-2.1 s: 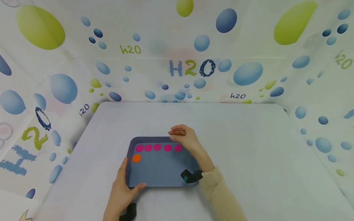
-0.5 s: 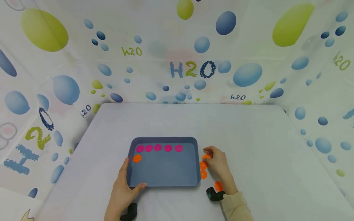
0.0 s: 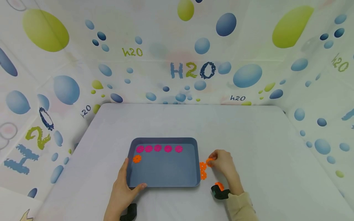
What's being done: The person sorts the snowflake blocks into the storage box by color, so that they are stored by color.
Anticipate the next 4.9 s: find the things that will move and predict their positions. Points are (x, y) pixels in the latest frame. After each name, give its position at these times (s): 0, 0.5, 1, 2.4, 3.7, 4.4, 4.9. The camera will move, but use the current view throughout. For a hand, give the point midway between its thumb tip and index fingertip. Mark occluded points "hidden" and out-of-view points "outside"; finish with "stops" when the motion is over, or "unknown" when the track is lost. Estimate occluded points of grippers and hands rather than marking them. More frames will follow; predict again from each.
orange snowflake block: (210, 162) (203, 147) (186, 133) (148, 158) stops
right hand: (205, 161) (201, 147) (183, 132) (146, 155) (197, 147) (198, 164) (201, 167)

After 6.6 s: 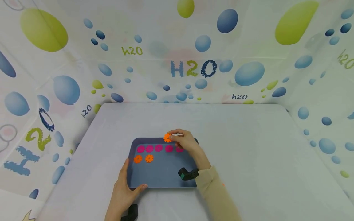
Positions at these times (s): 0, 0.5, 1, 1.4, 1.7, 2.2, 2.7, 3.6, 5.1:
orange snowflake block: (168, 138) (161, 151) (161, 158) stops
orange snowflake block: (205, 175) (205, 175) (205, 175) (205, 175) (205, 175) (205, 175) (205, 175) (205, 175) (184, 144)
right hand: (165, 135) (157, 148) (156, 154) (157, 153) (161, 147) (188, 144) (200, 159) (200, 175) (181, 142)

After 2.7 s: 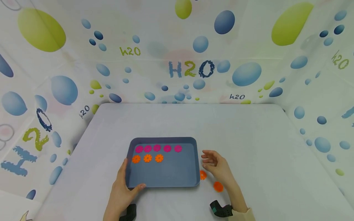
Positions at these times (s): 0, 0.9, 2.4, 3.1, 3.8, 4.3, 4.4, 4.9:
orange snowflake block: (203, 175) (204, 174) (182, 143) (169, 155) (169, 159) stops
right hand: (198, 159) (198, 174) (179, 142) (168, 151) (167, 155) (174, 152) (175, 152) (195, 156)

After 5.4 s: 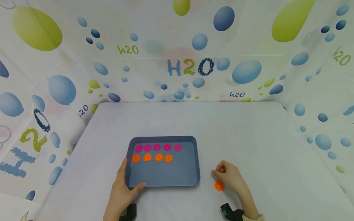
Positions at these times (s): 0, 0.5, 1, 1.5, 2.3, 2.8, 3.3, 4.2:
orange snowflake block: (219, 185) (219, 185) (220, 186) (221, 186) (209, 160) (195, 143) (180, 148) (179, 158)
right hand: (211, 172) (215, 185) (217, 187) (218, 187) (206, 158) (192, 142) (176, 147) (175, 157)

